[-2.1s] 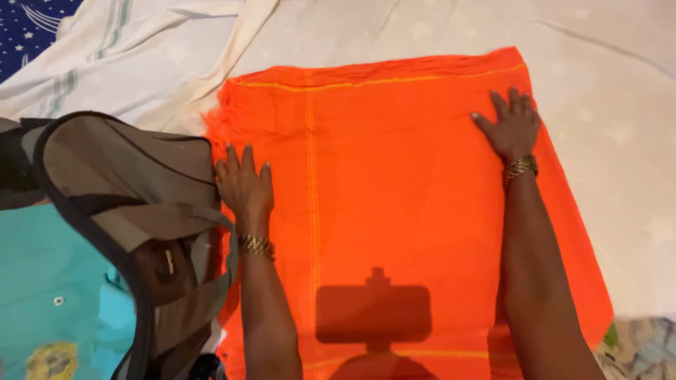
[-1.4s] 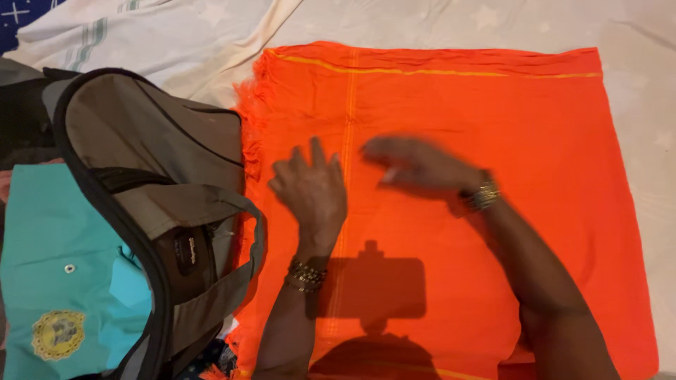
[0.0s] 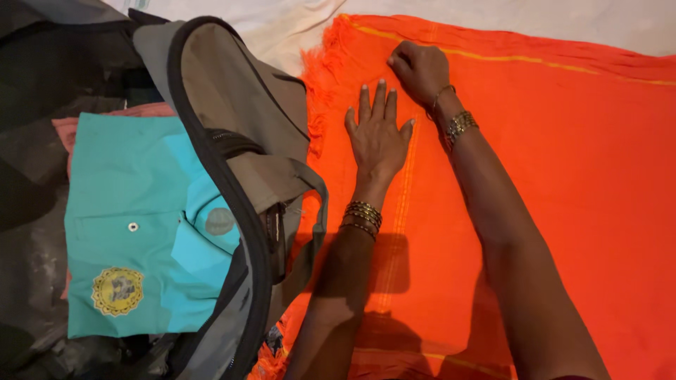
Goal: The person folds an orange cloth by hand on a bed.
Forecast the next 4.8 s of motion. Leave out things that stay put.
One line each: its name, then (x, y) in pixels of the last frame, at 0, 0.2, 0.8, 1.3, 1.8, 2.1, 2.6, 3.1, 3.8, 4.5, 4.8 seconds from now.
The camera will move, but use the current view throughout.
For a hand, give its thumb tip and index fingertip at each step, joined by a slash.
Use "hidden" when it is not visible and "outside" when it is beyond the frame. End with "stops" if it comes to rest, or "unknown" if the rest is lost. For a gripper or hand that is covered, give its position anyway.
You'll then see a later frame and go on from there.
orange cloth with yellow stripes: (502, 206) (508, 203) (497, 196) (492, 193) (503, 201) (503, 201) (504, 199) (495, 215) stops
left hand: (411, 122)/(390, 91) (411, 123)/(392, 92) (395, 117)/(364, 87) (393, 117)/(363, 86) (388, 118)/(359, 90) (389, 117)/(359, 88) (408, 119)/(378, 87) (448, 157)/(439, 116) (434, 161)/(426, 121) (412, 143)/(393, 107) (398, 132)/(378, 100)
right hand: (389, 65)/(395, 66) (396, 35)/(403, 36) (376, 20)/(380, 11) (357, 43)/(356, 30) (418, 2)/outside (412, 46)/(417, 71) (427, 25)/(424, 9) (489, 2)/(489, 6) (472, 75)/(481, 35) (554, 86)/(592, 62) (536, 139)/(568, 100)

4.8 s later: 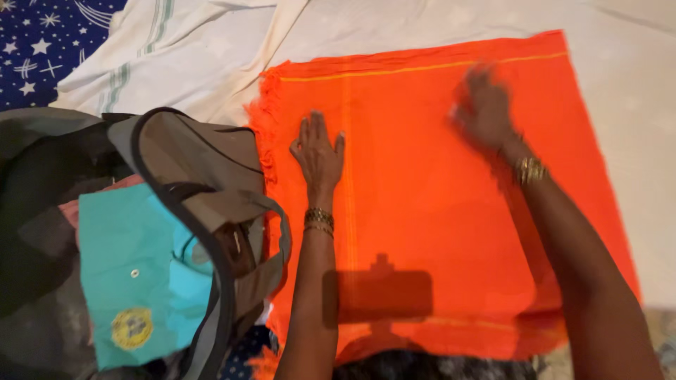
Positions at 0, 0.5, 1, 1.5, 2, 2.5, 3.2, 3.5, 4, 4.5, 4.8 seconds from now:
orange cloth with yellow stripes: (433, 190) (433, 190) (433, 190) (427, 203) (436, 218) (439, 212) (432, 194) (428, 177) (432, 174) (428, 178) (428, 178)
left hand: (342, 136)/(319, 114) (336, 229)/(315, 203) (302, 305)/(281, 288) (303, 314)/(270, 302) (292, 330)/(267, 320) (288, 323)/(267, 305) (268, 268)/(266, 271) (297, 242)/(288, 229) (335, 259)/(331, 238) (358, 244)/(335, 214) (312, 239)/(291, 214)
right hand: (461, 115)/(477, 78) (580, 218)/(620, 206) (600, 269)/(631, 251) (585, 286)/(580, 291) (606, 306)/(596, 293) (648, 318)/(651, 288) (671, 281)/(671, 260) (631, 233)/(639, 203) (607, 229)/(630, 207) (466, 242)/(472, 215) (547, 225)/(566, 202)

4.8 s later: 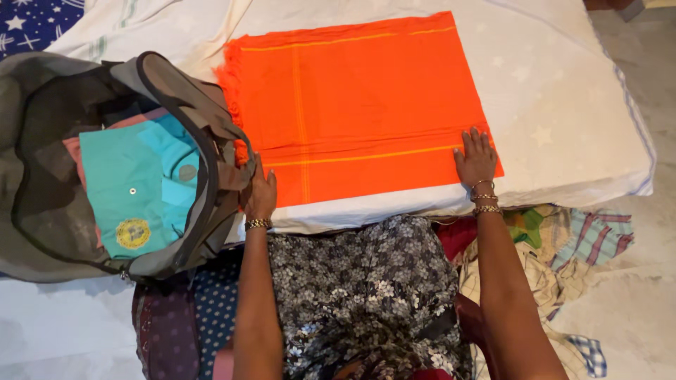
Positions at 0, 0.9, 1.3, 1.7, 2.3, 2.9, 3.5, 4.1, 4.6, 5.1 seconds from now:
orange cloth with yellow stripes: (359, 111) (364, 107) (369, 110) (376, 113) stops
left hand: (274, 171)/(255, 151) (304, 193)/(287, 168) (287, 192)/(268, 172) (294, 201)/(275, 177) (291, 206)/(279, 184) (289, 216)/(277, 195) (312, 175)/(305, 151) (298, 171)/(288, 148) stops
right hand: (454, 150)/(465, 130) (496, 148)/(511, 138) (500, 147)/(512, 143) (508, 153)/(518, 152) (514, 158)/(524, 157) (510, 159)/(522, 158) (455, 143)/(480, 127) (465, 112)/(492, 94) (474, 92)/(496, 79) (486, 79)/(503, 69)

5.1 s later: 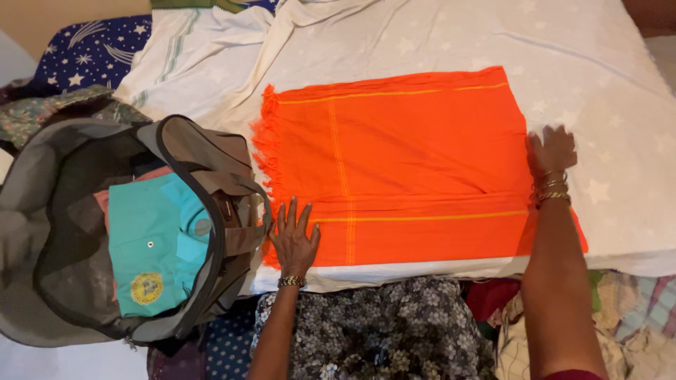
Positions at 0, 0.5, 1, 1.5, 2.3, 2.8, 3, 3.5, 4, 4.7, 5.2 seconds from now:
left hand: (317, 225)/(309, 204) (318, 226)/(309, 204) (318, 224)/(311, 200) (318, 223)/(311, 202) (317, 213)/(312, 189) (309, 208)/(310, 205) (300, 201)/(304, 198) (320, 244)/(310, 219) (328, 272)/(316, 245) (295, 266)/(294, 261) (316, 279)/(306, 271)
right hand: (528, 130)/(547, 119) (466, 131)/(475, 111) (504, 84)/(510, 94) (513, 81)/(527, 81) (573, 193)/(571, 185) (537, 179)/(538, 185) (541, 165)/(537, 168) (523, 198)/(547, 179) (554, 222)/(573, 222) (596, 214)/(601, 218) (567, 236)/(604, 236)

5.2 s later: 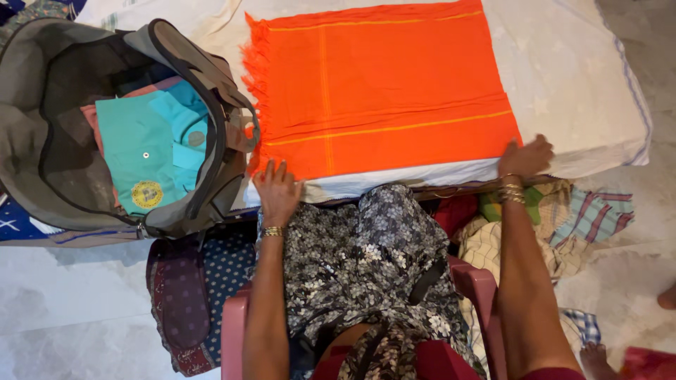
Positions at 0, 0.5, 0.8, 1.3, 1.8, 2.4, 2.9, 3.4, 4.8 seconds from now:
orange cloth with yellow stripes: (380, 90) (380, 90) (380, 90) (380, 90) (380, 90) (380, 90) (380, 90) (377, 100) (379, 110)
left hand: (301, 183)/(292, 177) (353, 173)/(340, 145) (340, 175)/(322, 149) (280, 176)/(263, 157) (277, 181)/(263, 164) (321, 140)/(316, 123) (287, 50)/(266, 35) (270, 24)/(239, 14) (269, 118)/(272, 111)
right hand: (509, 141)/(537, 138) (375, 171)/(381, 141) (444, 144)/(462, 121) (470, 137)/(494, 117) (470, 134)/(494, 113) (470, 106)/(495, 93) (473, 51)/(496, 42) (471, 9)/(485, 13) (508, 82)/(505, 78)

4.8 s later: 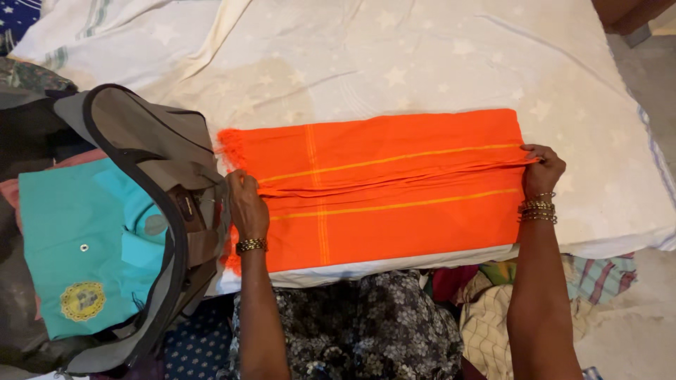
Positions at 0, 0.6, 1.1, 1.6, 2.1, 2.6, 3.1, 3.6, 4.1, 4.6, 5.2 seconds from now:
left hand: (250, 190)/(253, 183) (238, 187)/(240, 182) (319, 186)/(314, 168) (300, 183)/(283, 175) (295, 164)/(283, 142) (263, 162)/(245, 139) (265, 154)/(246, 139) (302, 173)/(289, 147) (289, 168)/(272, 145) (281, 166)/(262, 146) (269, 164)/(254, 147)
right hand: (530, 155)/(527, 153) (543, 155)/(546, 149) (455, 141)/(462, 139) (343, 157)/(366, 135) (345, 157)/(368, 135) (315, 170)/(317, 145) (377, 143)/(398, 126) (442, 150)/(465, 139) (463, 159)/(491, 160) (472, 155)/(497, 149) (486, 162)/(514, 160)

